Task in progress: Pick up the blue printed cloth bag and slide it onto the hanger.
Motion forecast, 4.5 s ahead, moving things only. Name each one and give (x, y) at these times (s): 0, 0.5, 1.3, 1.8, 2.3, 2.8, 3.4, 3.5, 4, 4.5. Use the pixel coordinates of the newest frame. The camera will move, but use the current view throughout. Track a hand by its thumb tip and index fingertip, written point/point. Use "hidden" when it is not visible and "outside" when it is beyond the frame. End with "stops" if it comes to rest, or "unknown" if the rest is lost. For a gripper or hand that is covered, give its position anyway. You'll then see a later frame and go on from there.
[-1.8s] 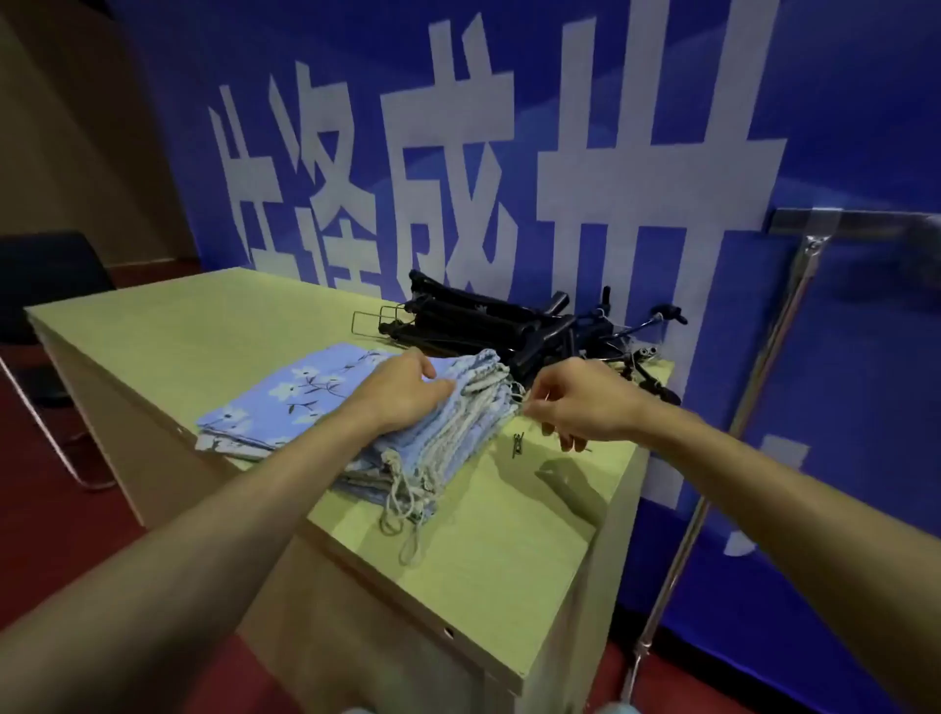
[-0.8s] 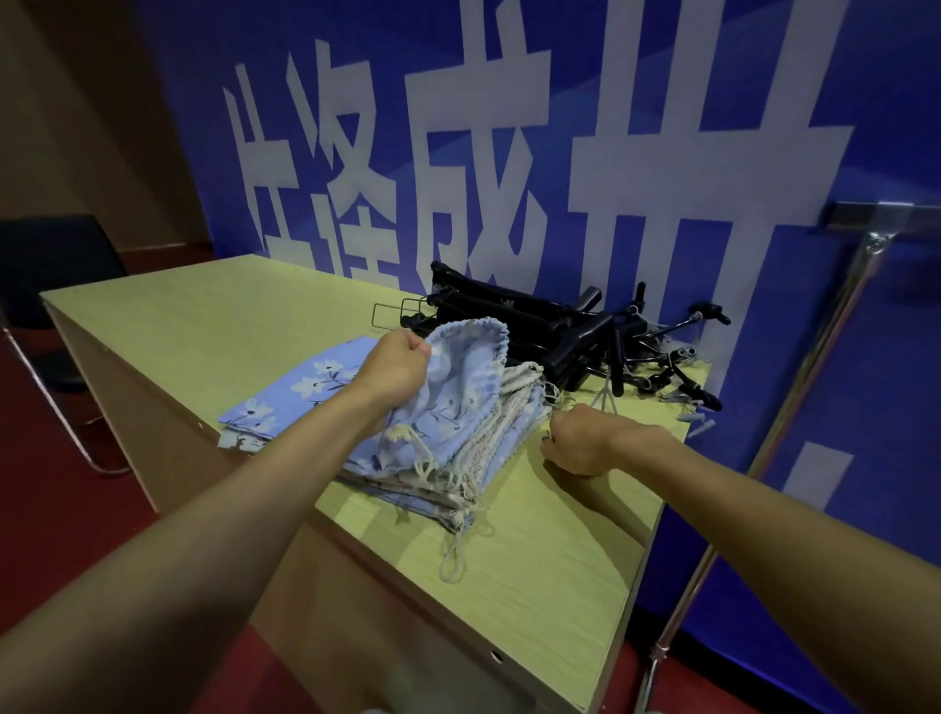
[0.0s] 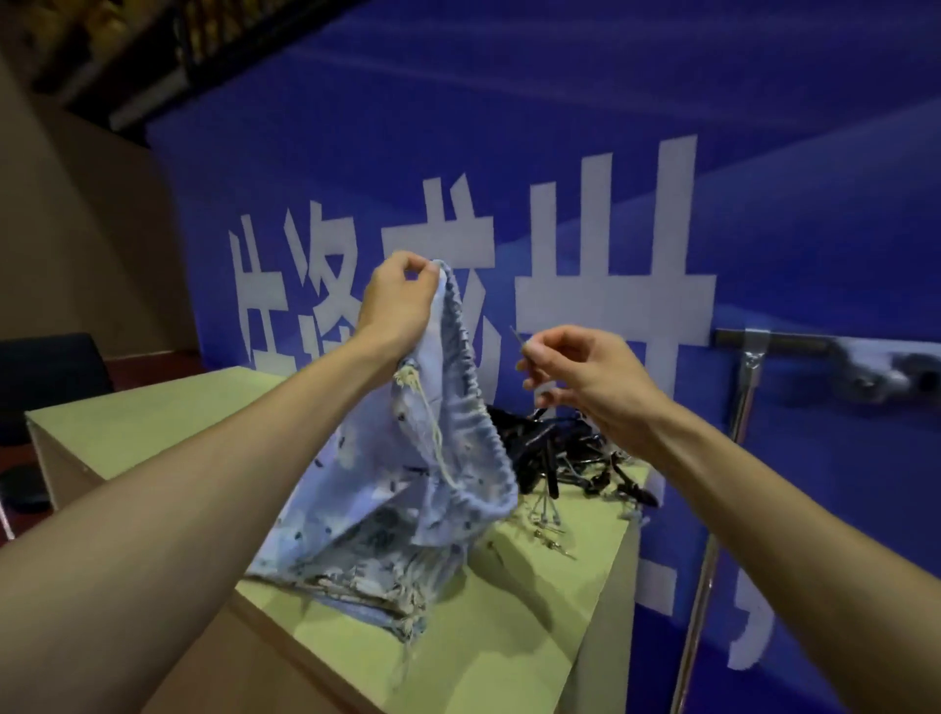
blue floral drawstring bag: (404, 449) (706, 443) (792, 666) (608, 632) (574, 590) (571, 586) (609, 588) (620, 584) (683, 599) (701, 611)
black hand air pump: (522, 430) (522, 430) (522, 430) (522, 430) (522, 430) (479, 408) (656, 284) (737, 289) outside outside
left hand: (433, 256)/(436, 269) (686, 215)/(699, 239) (722, 474)/(721, 489) (575, 469)/(580, 479) (506, 460)/(511, 470) (507, 459)/(512, 469) (559, 413)/(569, 435) (582, 397)/(592, 421) (663, 405)/(665, 421) (652, 419)/(674, 442)
right hand: (527, 347)/(522, 357) (796, 303)/(804, 314) (869, 525)/(874, 525) (610, 418)/(626, 436) (500, 423)/(512, 417) (497, 419)/(511, 408) (636, 343)/(652, 321) (661, 376)/(674, 349) (785, 453)/(821, 420) (759, 504)/(808, 520)

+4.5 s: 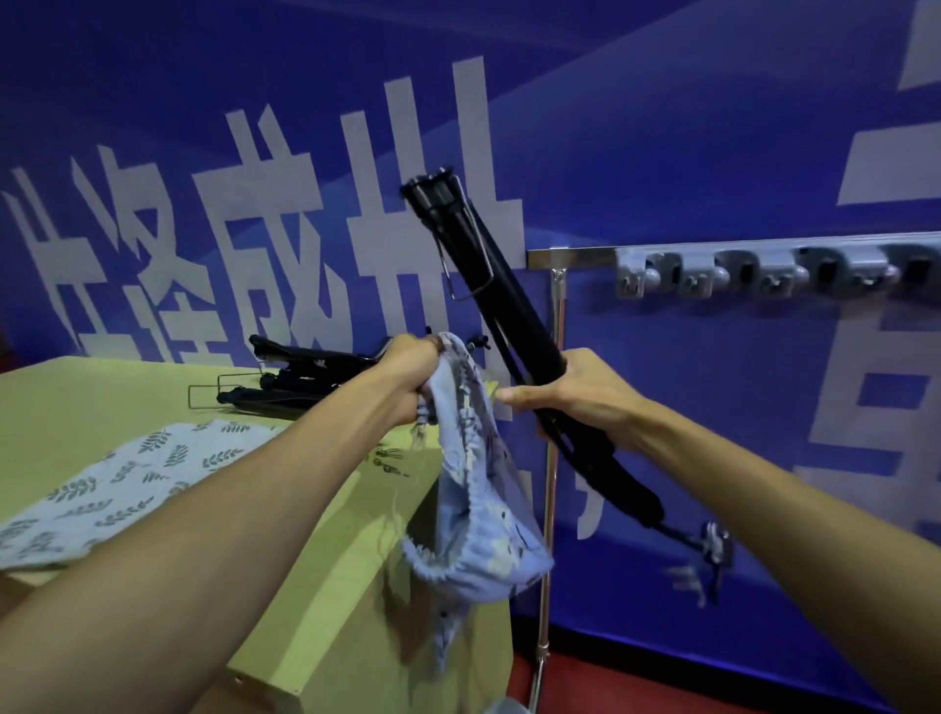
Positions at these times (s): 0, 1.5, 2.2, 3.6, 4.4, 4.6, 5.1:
blue floral drawstring bag: (478, 501) (470, 502) (496, 496) (510, 523) (542, 523) (522, 523) (545, 536)
black hand air pump: (512, 317) (551, 391) (534, 408) (446, 381) (451, 346) (447, 363) (462, 385)
left hand: (436, 345)/(446, 362) (422, 378)/(439, 390) (500, 333)/(513, 347) (474, 388)/(460, 382) (491, 351)/(458, 362) (485, 370)/(453, 381) (479, 417)/(480, 417)
right hand: (497, 400)/(535, 405) (611, 447)/(599, 410) (577, 387)/(554, 350) (543, 356)/(518, 371) (499, 469)/(520, 473) (493, 422)/(498, 446) (497, 305)/(504, 326)

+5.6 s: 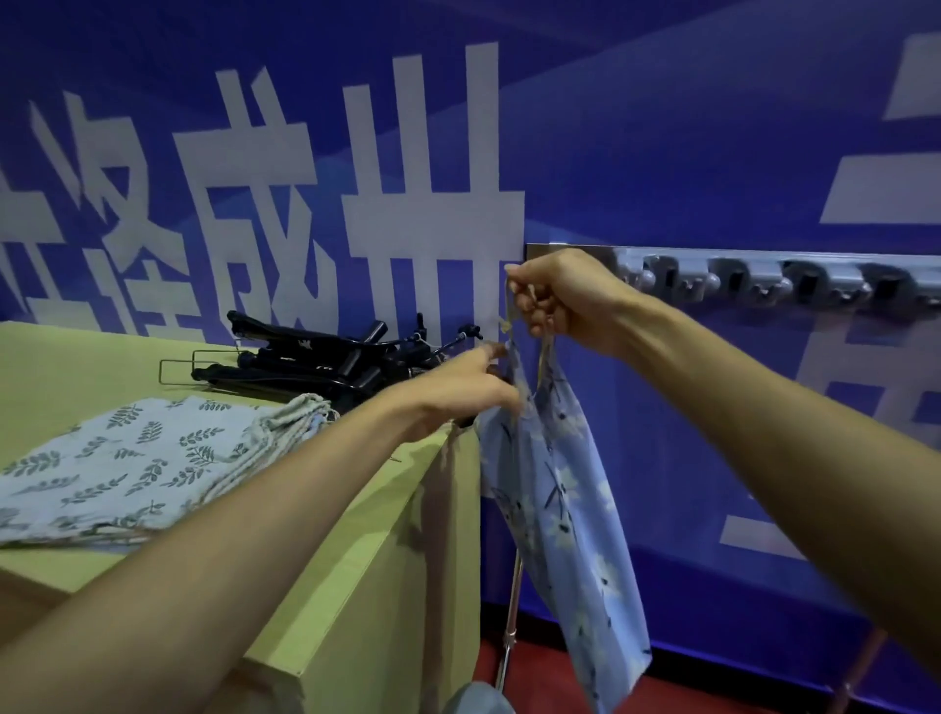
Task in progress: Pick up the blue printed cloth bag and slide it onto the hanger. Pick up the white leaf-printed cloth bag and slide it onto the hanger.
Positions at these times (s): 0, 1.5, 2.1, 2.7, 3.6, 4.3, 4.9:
blue floral drawstring bag: (570, 515) (523, 505) (666, 543) (612, 458) (632, 510) (598, 495) (598, 495)
white leaf-printed drawstring bag: (140, 464) (140, 464) (140, 464) (140, 464) (140, 464) (80, 451) (73, 461)
black hand air pump: (468, 415) (604, 351) (626, 437) (556, 377) (598, 401) (587, 390) (587, 390)
left hand: (534, 408)/(524, 365) (615, 326)/(565, 292) (648, 267)/(665, 278) (612, 280)/(614, 293) (522, 319)/(539, 319) (275, 410)/(273, 424) (240, 438)/(251, 442)
right hand: (507, 272)/(514, 291) (626, 126)/(623, 150) (668, 217)/(661, 234) (649, 255)/(644, 258) (600, 268)/(585, 257) (366, 439)/(386, 436) (386, 444)/(371, 447)

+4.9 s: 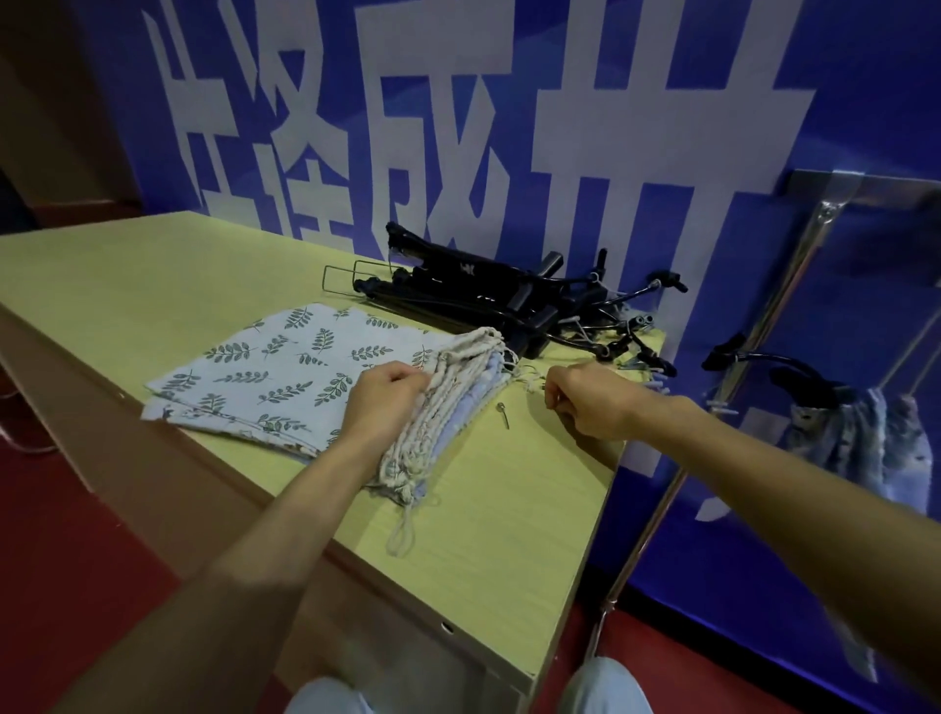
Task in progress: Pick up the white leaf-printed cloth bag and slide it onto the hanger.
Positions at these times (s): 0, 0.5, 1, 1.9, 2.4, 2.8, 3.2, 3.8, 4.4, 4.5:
white leaf-printed drawstring bag: (301, 375) (296, 376) (303, 370) (678, 310) (678, 481) (559, 479) (561, 475) (579, 463) (563, 443) (566, 439)
black hand air pump: (463, 291) (463, 291) (463, 291) (463, 291) (463, 291) (463, 291) (463, 291) (465, 289) (502, 119) (530, 77)
small metal inflation needle: (503, 415) (505, 413) (590, 365) outside hidden hidden hidden hidden hidden hidden
left hand: (427, 370)/(436, 376) (420, 367)/(428, 375) (405, 309)/(418, 318) outside (736, 301)/(751, 318) (541, 329)/(541, 346) (499, 344)/(505, 348) (490, 341)/(495, 345) (508, 289)/(512, 311) (513, 285)/(514, 305)
right hand: (570, 404)/(552, 403) (503, 398)/(526, 403) (501, 362)/(498, 367) outside (869, 313)/(869, 320) (631, 299)/(634, 305) (531, 294)/(536, 293) (482, 317)/(497, 305) (563, 208)/(573, 180) (579, 192)/(589, 166)

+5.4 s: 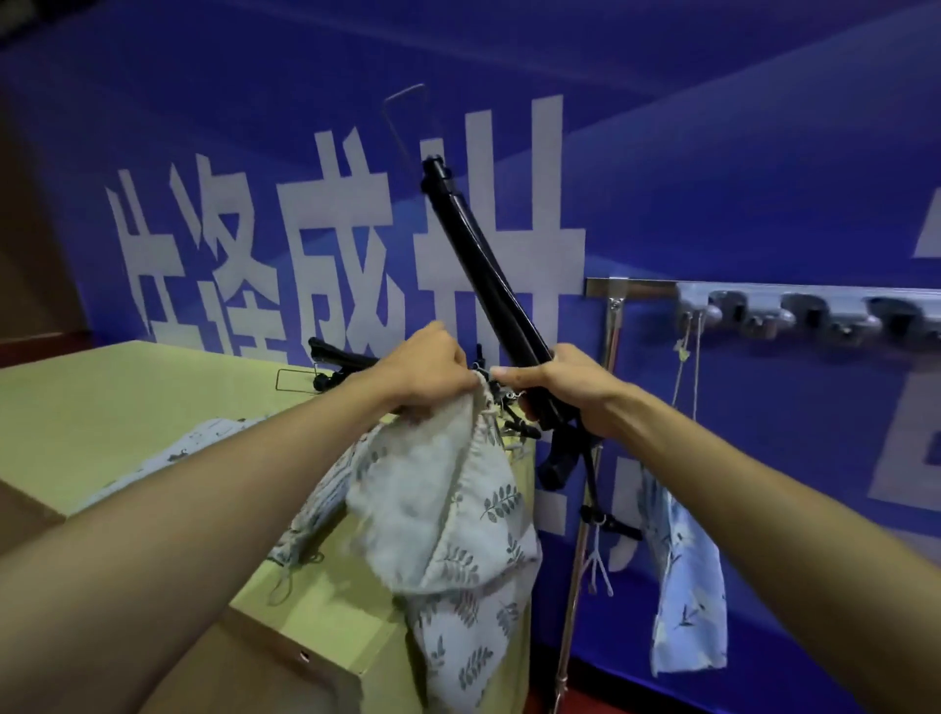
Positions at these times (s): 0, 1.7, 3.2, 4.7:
white leaf-printed drawstring bag: (456, 530) (509, 504) (565, 511) (565, 532)
black hand air pump: (497, 302) (626, 387) (604, 362) (518, 367)
left hand: (474, 373)/(451, 390) (479, 363)/(489, 373) (608, 385)/(594, 370) (538, 391)/(524, 382)
right hand: (488, 377)/(514, 384) (704, 427)/(681, 412) (589, 353)/(555, 342) (560, 386)/(570, 384)

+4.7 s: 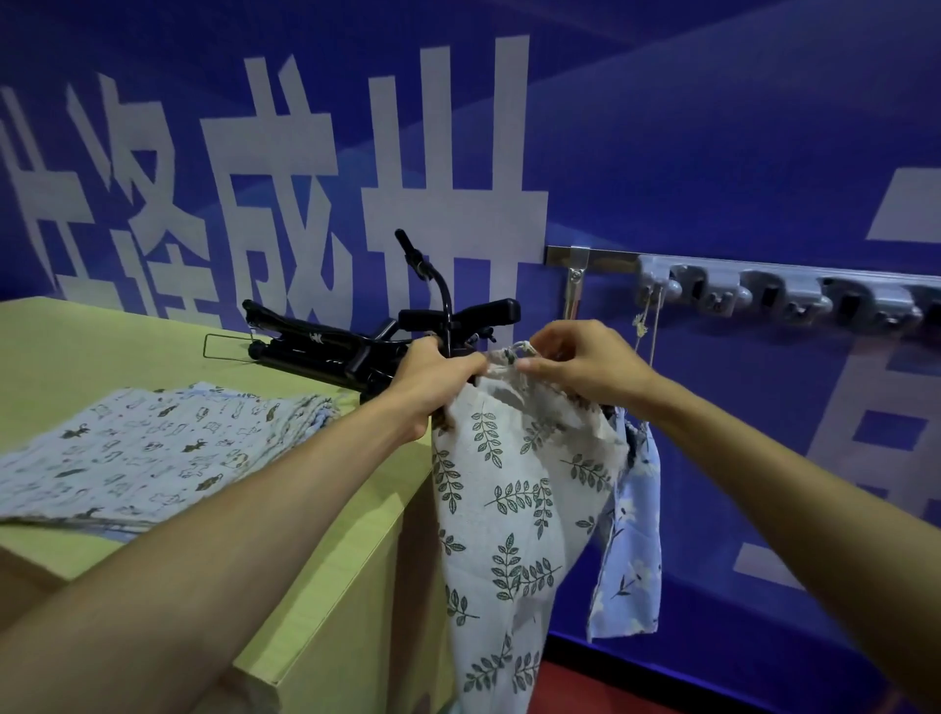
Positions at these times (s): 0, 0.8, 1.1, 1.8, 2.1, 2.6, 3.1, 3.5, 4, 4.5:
white leaf-printed drawstring bag: (512, 515) (482, 515) (480, 514) (501, 518) (531, 502) (608, 543) (669, 567) (741, 590) (781, 539) (726, 479)
black hand air pump: (456, 339) (446, 330) (434, 333) (438, 347) (471, 369) (563, 380) (634, 402) (671, 442) (707, 426) (683, 390)
left hand: (489, 366)/(475, 355) (476, 367)/(467, 352) (465, 368)/(456, 356) (474, 381)/(464, 367) (493, 406)/(494, 411) (626, 378)/(600, 356) (685, 402)/(634, 417) (714, 376)/(714, 364) (747, 317)/(767, 335) (690, 307)/(709, 317)
right hand: (513, 361)/(524, 359) (540, 310)/(558, 324) (517, 379)/(532, 396) (531, 344)/(536, 349) (508, 336)/(531, 347) (553, 313)/(573, 334) (659, 290)/(688, 310) (706, 293)/(750, 301) (787, 284)/(777, 287) (735, 286)/(740, 285)

